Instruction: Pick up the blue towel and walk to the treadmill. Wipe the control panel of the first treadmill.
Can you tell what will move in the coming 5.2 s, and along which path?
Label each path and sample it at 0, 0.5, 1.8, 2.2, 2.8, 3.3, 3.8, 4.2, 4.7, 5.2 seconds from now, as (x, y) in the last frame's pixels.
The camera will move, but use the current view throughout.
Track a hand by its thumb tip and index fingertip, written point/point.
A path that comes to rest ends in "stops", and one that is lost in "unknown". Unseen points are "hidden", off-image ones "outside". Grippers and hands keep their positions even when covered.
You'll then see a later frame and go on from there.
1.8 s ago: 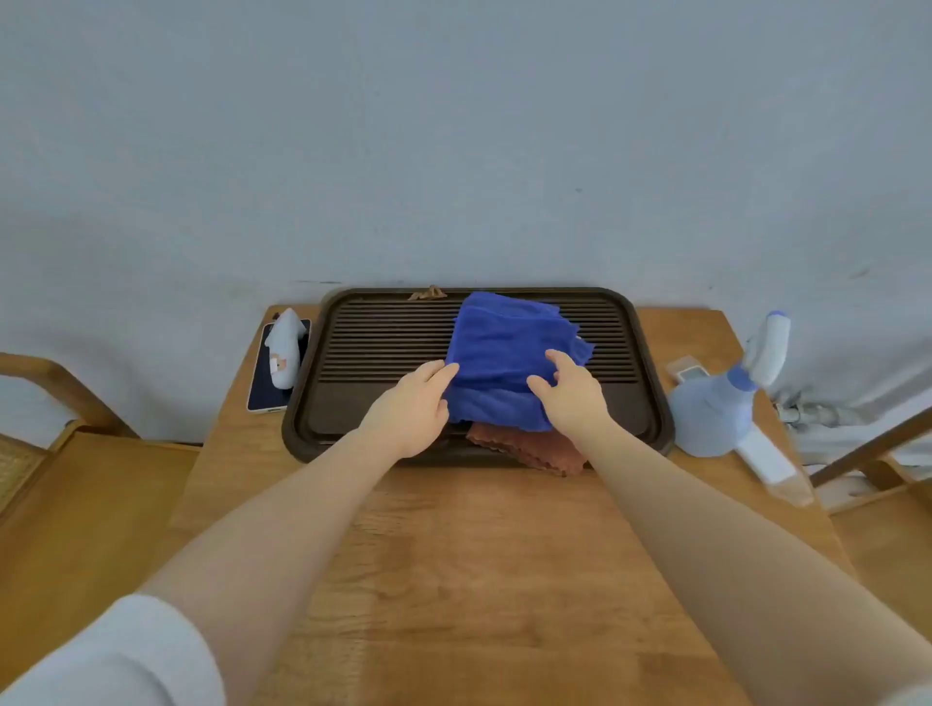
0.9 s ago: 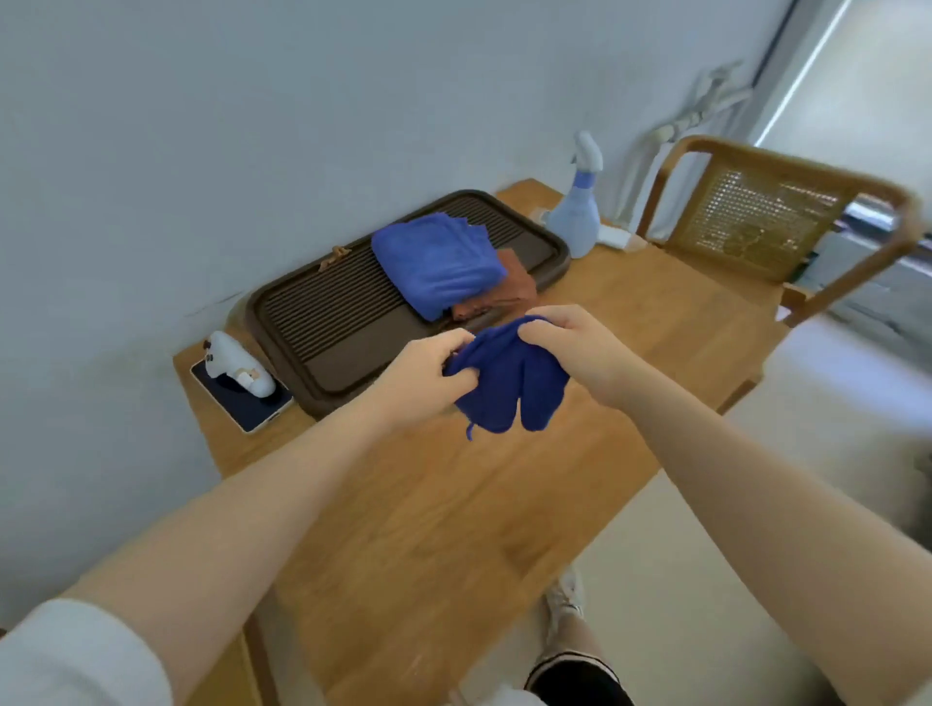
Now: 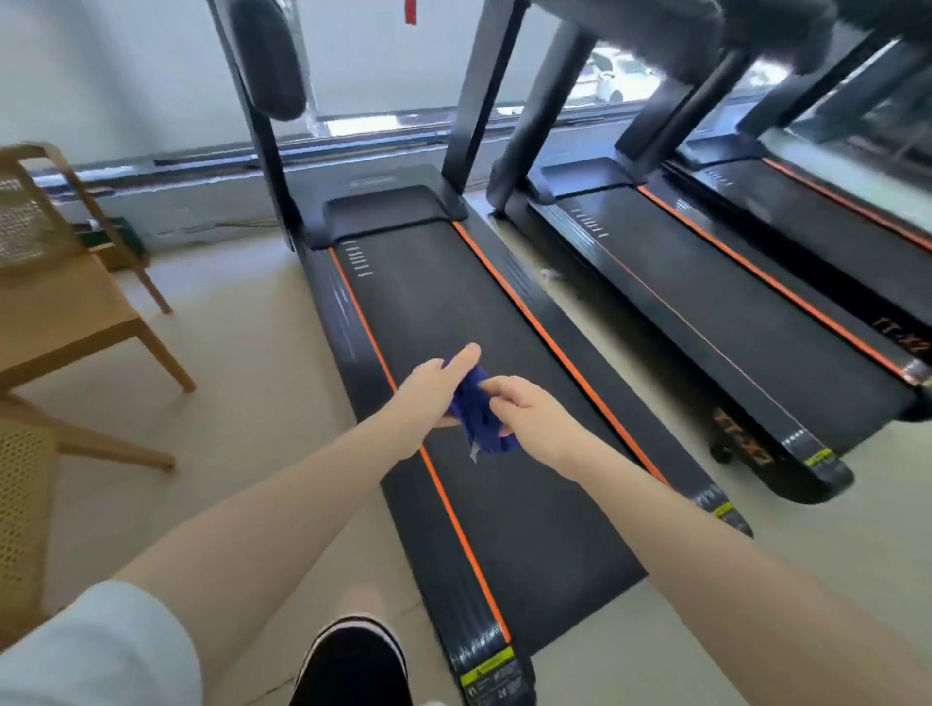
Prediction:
dark blue towel: (478, 409) (561, 299) outside outside outside outside outside outside outside outside
left hand: (478, 352)/(481, 378) (547, 251)/(558, 255) outside outside outside outside outside outside outside outside
right hand: (500, 404)/(475, 397) (574, 274)/(559, 267) outside outside outside outside outside outside outside outside

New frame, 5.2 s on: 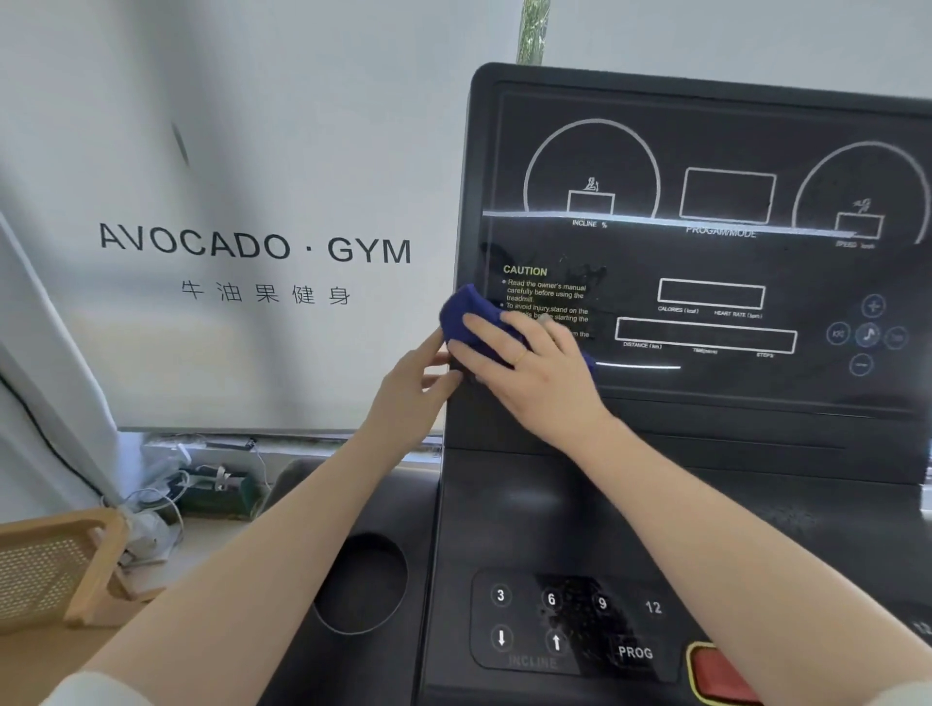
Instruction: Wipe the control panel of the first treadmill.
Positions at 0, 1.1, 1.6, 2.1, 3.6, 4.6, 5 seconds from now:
dark blue towel: (485, 330) (490, 221) (504, 156) (604, 77) (702, 114) (552, 378) (701, 314)
left hand: (455, 369)/(454, 315) (470, 259)/(475, 215) (467, 261)/(467, 207) (465, 261)/(464, 208) (482, 272)/(458, 213) (481, 374)/(444, 310) (479, 375)/(444, 307)
right hand: (487, 358)/(455, 337) (501, 262)/(464, 230) (510, 194)/(481, 162) (591, 120)/(579, 72) (694, 151)/(685, 107) (565, 418)/(527, 395) (683, 350)/(674, 309)

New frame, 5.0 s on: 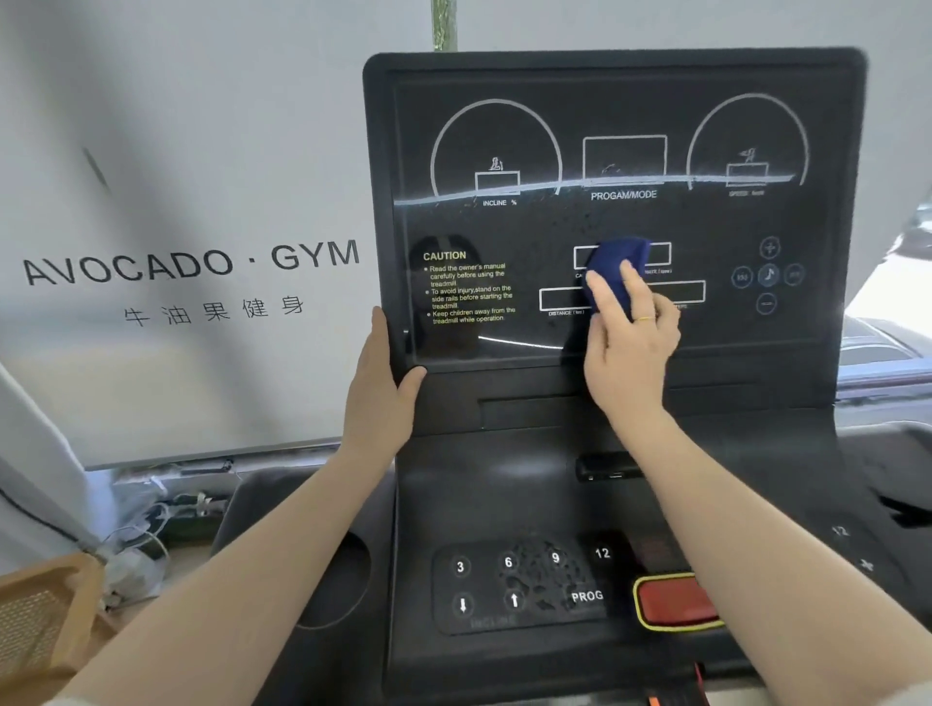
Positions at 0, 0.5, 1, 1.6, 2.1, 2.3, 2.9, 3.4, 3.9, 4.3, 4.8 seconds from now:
dark blue towel: (616, 277) (570, 314) (542, 350) (578, 350) (731, 402) (737, 396) (743, 461) (684, 413) (587, 358) (512, 330) (559, 215)
left hand: (417, 363)/(372, 302) (441, 375)/(374, 315) (514, 386)/(405, 339) (512, 386)/(400, 346) (782, 446)/(726, 375) (762, 438)/(712, 368) (663, 403)/(687, 417) (677, 407)/(648, 380) (567, 360)/(591, 323) (416, 302)/(378, 257) (445, 285)/(385, 213)
right hand: (605, 313)/(591, 275) (583, 348)/(559, 318) (566, 383)/(524, 363) (592, 391)/(554, 365) (700, 345)/(693, 346) (764, 351)/(732, 358) (739, 388)/(752, 421) (670, 365)/(657, 345) (597, 359)/(590, 304) (468, 378)/(458, 339) (522, 236)/(537, 203)

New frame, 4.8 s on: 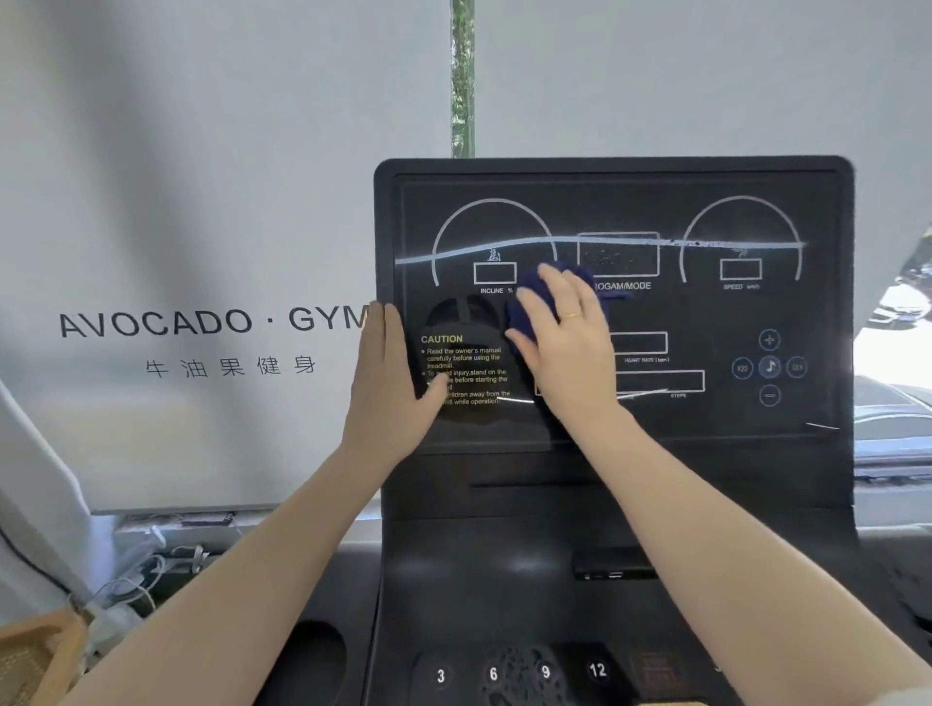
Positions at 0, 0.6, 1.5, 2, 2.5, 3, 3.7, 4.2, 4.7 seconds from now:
dark blue towel: (553, 303) (529, 262) (508, 229) (639, 205) (668, 247) (615, 249) (527, 242) (713, 215) (691, 194)
left hand: (440, 367)/(385, 298) (457, 355)/(398, 299) (485, 352)/(419, 290) (498, 365)/(416, 295) (547, 361)/(452, 283) (545, 364)/(445, 284) (518, 369)/(429, 288) (534, 361)/(454, 282) (638, 380)/(556, 301)
right hand: (517, 321)/(532, 290) (495, 290)/(495, 252) (479, 272)/(473, 243) (606, 226)/(607, 195) (646, 269)/(664, 209) (592, 268)/(590, 227) (519, 265)/(509, 227) (696, 216)/(715, 171) (681, 228)/(675, 201)

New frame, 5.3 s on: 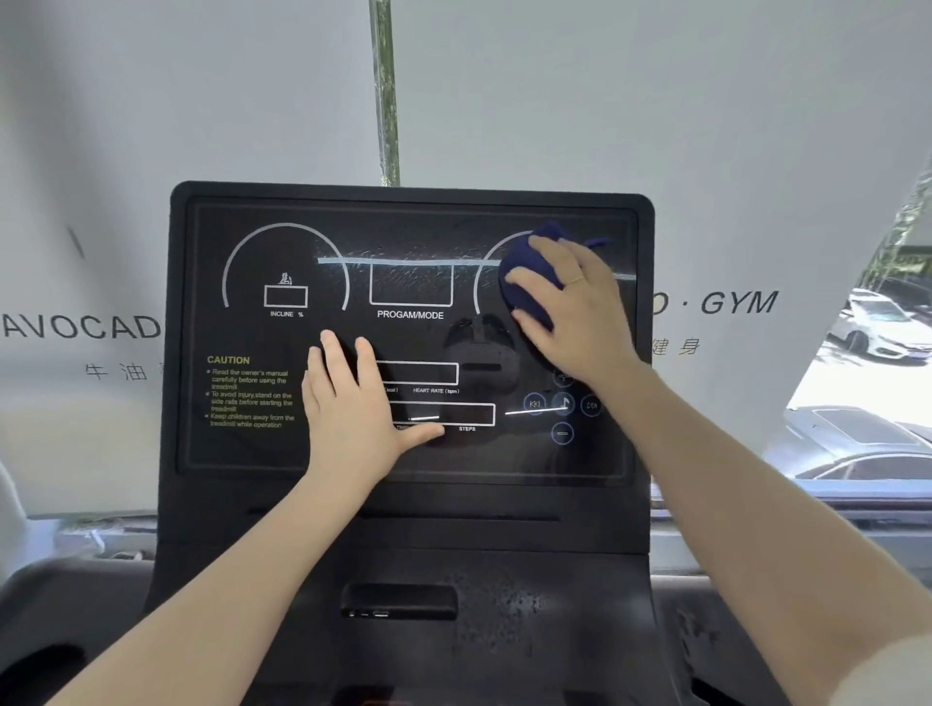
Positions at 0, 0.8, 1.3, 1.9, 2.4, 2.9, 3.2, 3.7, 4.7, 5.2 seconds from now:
dark blue towel: (536, 274) (547, 327) (440, 428) (359, 475) (313, 463) (268, 540) (303, 544) (353, 544) (629, 523) (519, 456)
left hand: (440, 431)/(354, 343) (409, 404)/(359, 337) (361, 419)/(349, 351) (264, 487)/(196, 411) (154, 485)/(185, 425) (149, 485)/(186, 424) (160, 490)/(189, 423) (209, 490)/(186, 428) (393, 554)/(391, 510) (393, 528)/(379, 528)
right hand: (521, 304)/(518, 277) (533, 346)/(531, 312) (433, 461)/(419, 428) (355, 514)/(336, 486) (293, 492)/(286, 458) (270, 589)/(251, 566) (292, 583)/(282, 552) (361, 582)/(341, 565) (634, 551)/(608, 512) (529, 479)/(498, 467)

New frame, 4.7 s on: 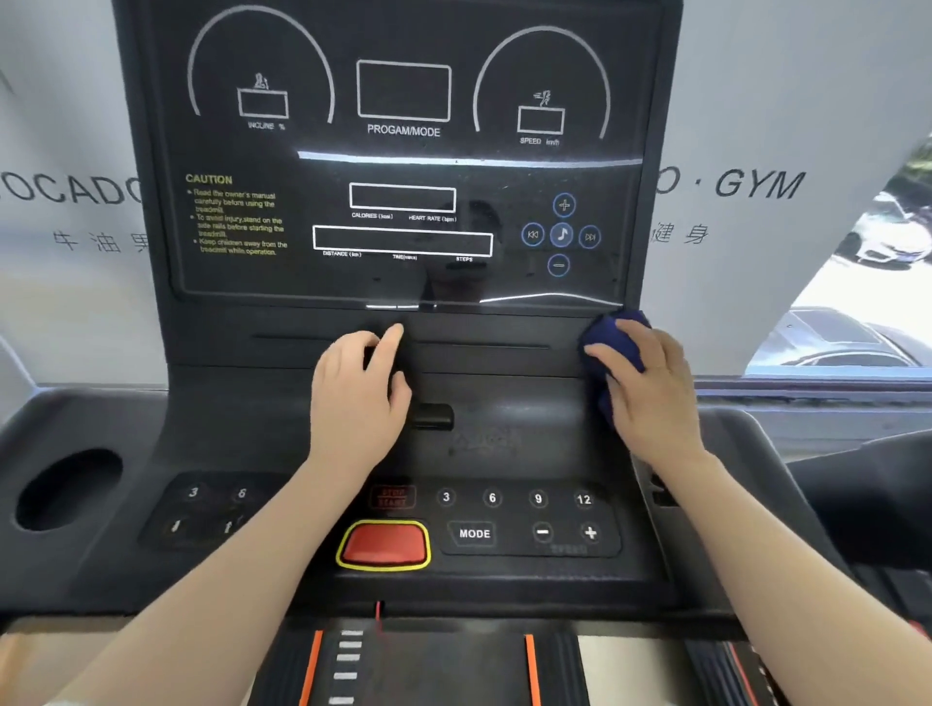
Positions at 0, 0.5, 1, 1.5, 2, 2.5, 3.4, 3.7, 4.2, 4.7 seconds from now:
dark blue towel: (615, 349) (515, 289) (577, 168) (591, 149) (443, 218) (490, 136) (242, 118) (328, 80) (190, 194) (343, 293)
left hand: (394, 373)/(390, 338) (393, 356)/(380, 354) (382, 336)/(326, 235) (390, 327)/(329, 199) (391, 327)/(330, 201) (381, 307)/(328, 201) (154, 242)/(147, 179) (136, 241)/(148, 177) (132, 233)/(148, 177) (159, 317)/(149, 250)
right hand: (616, 373)/(596, 341) (523, 311)/(493, 301) (551, 186)/(547, 158) (566, 170)/(559, 148) (431, 258)/(407, 240) (454, 160)/(455, 123) (222, 175)/(213, 110) (315, 112)/(313, 53) (182, 242)/(170, 203) (349, 328)/(327, 295)

